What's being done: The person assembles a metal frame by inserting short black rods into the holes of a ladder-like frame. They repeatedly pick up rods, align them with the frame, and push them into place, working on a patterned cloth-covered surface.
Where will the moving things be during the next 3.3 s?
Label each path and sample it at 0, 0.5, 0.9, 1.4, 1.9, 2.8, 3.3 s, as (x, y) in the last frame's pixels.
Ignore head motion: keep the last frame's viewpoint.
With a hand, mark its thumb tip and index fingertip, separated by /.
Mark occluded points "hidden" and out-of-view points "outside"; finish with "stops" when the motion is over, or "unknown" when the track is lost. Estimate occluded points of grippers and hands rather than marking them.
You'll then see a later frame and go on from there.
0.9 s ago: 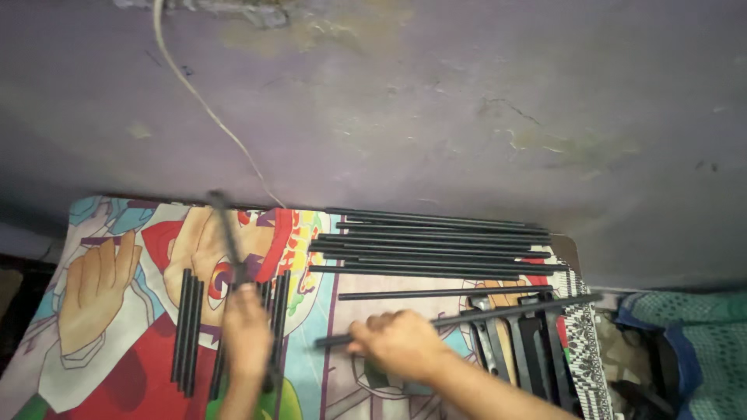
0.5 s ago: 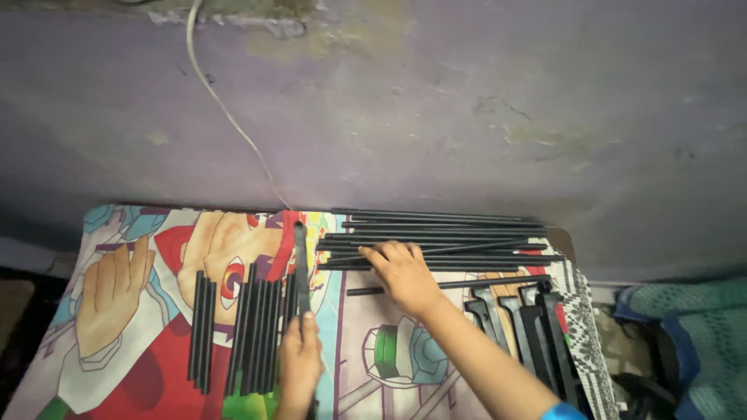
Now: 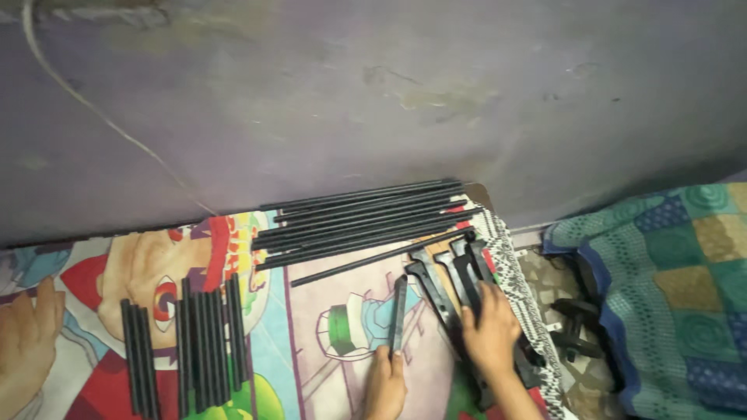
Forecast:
black plastic frame bar: (396, 338) (442, 309) (436, 310) (437, 299) stops
bunch of black plastic frame bars: (469, 315) (481, 310) (475, 299) (475, 284) stops
bunch of short black rods: (193, 348) (193, 348) (193, 348) (188, 347) (200, 343) (211, 333) (190, 340)
left hand: (396, 354)/(394, 354) (448, 316)/(417, 294) (448, 318)/(412, 302) (219, 370)/(145, 360) (179, 412)/(148, 337) (215, 408)/(193, 330) (262, 307)/(245, 281)
right hand: (466, 311)/(486, 285) (485, 331)/(500, 301) (463, 324)/(482, 285) (308, 371)/(314, 318) (224, 354)/(244, 289) (238, 348)/(256, 300) (265, 287)/(250, 282)

